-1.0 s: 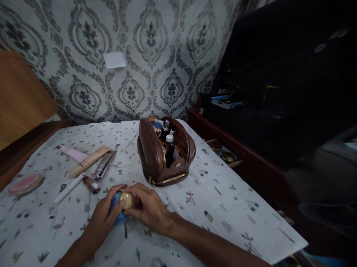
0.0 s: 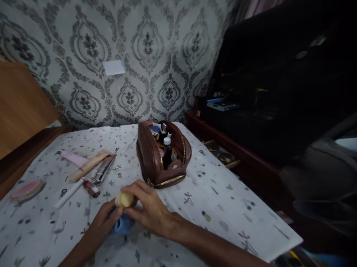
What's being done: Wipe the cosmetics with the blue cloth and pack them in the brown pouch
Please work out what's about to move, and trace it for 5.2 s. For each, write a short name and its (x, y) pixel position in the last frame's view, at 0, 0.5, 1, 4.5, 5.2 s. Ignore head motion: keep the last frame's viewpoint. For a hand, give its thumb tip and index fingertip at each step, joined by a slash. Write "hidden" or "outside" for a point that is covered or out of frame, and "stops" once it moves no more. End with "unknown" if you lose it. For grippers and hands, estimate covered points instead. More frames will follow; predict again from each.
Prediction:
small yellow-lidded jar: (126, 199) (134, 210) (168, 137) hidden hidden
left hand: (124, 206)/(129, 207) (122, 207)/(130, 210) (127, 204)/(131, 209) (162, 185)/(171, 174) (160, 185)/(171, 175)
right hand: (124, 211)/(118, 195) (133, 223)/(129, 207) (167, 143)/(166, 134) unknown

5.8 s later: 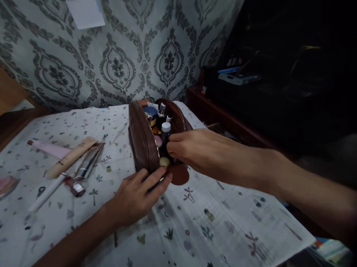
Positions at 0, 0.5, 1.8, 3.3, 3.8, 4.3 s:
blue cloth: hidden (145, 180) (72, 184) hidden hidden (10, 191)
left hand: (156, 185)/(169, 176) (157, 188)/(171, 178) (65, 186)/(74, 173) unknown
right hand: (175, 156)/(176, 164) (188, 176)/(177, 169) (111, 231)/(102, 238) (108, 224)/(107, 234) (114, 223)/(111, 231) (114, 223)/(109, 230)

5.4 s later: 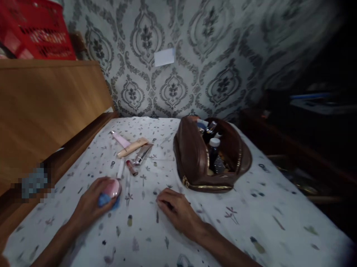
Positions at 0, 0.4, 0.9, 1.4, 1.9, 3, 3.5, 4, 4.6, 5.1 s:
blue cloth: (106, 200) (159, 195) (159, 199) (163, 201) (152, 188) (151, 181) (163, 189) (156, 185) (173, 177) (212, 194)
round pink compact: (112, 188) (169, 188) (177, 189) (180, 190) (174, 194) (182, 188) (194, 186) (186, 188) (220, 199) (242, 203)
left hand: (113, 193)/(113, 180) (166, 194)/(163, 181) (161, 180)/(160, 185) (171, 189)/(169, 186) (161, 174)/(159, 174) (159, 176)/(163, 172) (173, 176)/(172, 167) (163, 175)/(164, 170) (181, 188)/(177, 172) (214, 205)/(220, 178)
right hand: (160, 201)/(158, 209) (170, 189)/(164, 182) (168, 190)/(165, 180) (160, 210)/(169, 169) (157, 210)/(163, 174) (161, 204)/(171, 173) (164, 197)/(175, 169) (162, 201)/(172, 171) (178, 217)/(185, 178) (228, 228)/(233, 195)

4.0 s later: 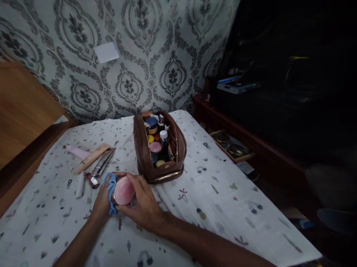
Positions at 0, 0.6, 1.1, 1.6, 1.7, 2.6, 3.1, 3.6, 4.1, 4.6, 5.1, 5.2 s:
blue cloth: (112, 193) (120, 182) (156, 186) (154, 188) (154, 189) (154, 191) (149, 185) (152, 187) (151, 187) (149, 181) (141, 176) (140, 176)
round pink compact: (124, 191) (121, 203) (160, 201) (162, 194) (163, 195) (170, 156) (172, 158) (171, 163) (171, 164) (169, 161) (166, 157) (165, 157)
left hand: (118, 181)/(122, 174) (127, 190)/(126, 175) (158, 195)/(162, 169) (156, 190)/(163, 169) (156, 189)/(162, 168) (148, 187)/(160, 170) (137, 186)/(154, 166) (139, 188)/(154, 166) (138, 186)/(154, 168) (140, 179)/(154, 169) (141, 176)/(155, 169) (141, 176)/(155, 169)
right hand: (116, 209)/(123, 175) (117, 224)/(122, 183) (165, 214)/(163, 184) (167, 212)/(166, 178) (167, 212)/(167, 177) (170, 165)/(167, 143) (172, 167)/(167, 144) (171, 170)/(168, 150) (171, 171)/(168, 153) (167, 169)/(169, 154) (164, 164)/(168, 153) (163, 165)/(168, 153)

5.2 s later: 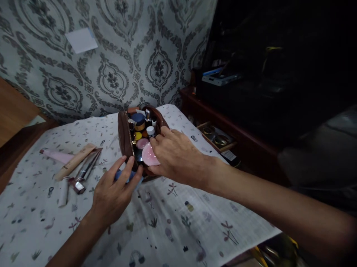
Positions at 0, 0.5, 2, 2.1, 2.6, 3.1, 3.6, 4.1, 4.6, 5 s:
round pink compact: (151, 154) (145, 152) (140, 152) (141, 150) (141, 155) stops
right hand: (149, 163)/(154, 150) (145, 160)/(148, 150) (146, 159)/(147, 162) (146, 160)/(146, 161) (144, 160)/(144, 161) (149, 154)/(143, 156) (149, 140)/(141, 143) (145, 148)/(142, 153) stops

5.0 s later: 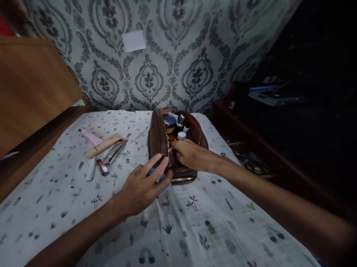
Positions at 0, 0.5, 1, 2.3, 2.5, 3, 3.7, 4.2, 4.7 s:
blue cloth: (156, 175) (133, 172) (103, 162) (95, 166) (91, 165) (89, 162) (102, 173) (119, 186) (118, 183)
dark red lip gloss with silver cap: (102, 167) (102, 167) hidden (100, 177) (99, 176) (99, 176) (106, 184) (131, 185) (130, 185)
left hand: (158, 179)/(169, 173) (124, 173)/(138, 162) (101, 165)/(101, 158) (89, 168)/(93, 163) (87, 168)/(88, 166) (91, 162)/(92, 161) (111, 172)/(115, 163) (127, 175)/(131, 169) (124, 172)/(127, 166)
right hand: (176, 154)/(172, 158) (171, 162)/(168, 167) (152, 207)/(136, 209) (135, 216)/(123, 219) (135, 216)/(123, 220) (134, 213)/(122, 219) (131, 207)/(123, 209) (126, 196)/(130, 184) (129, 195)/(130, 186)

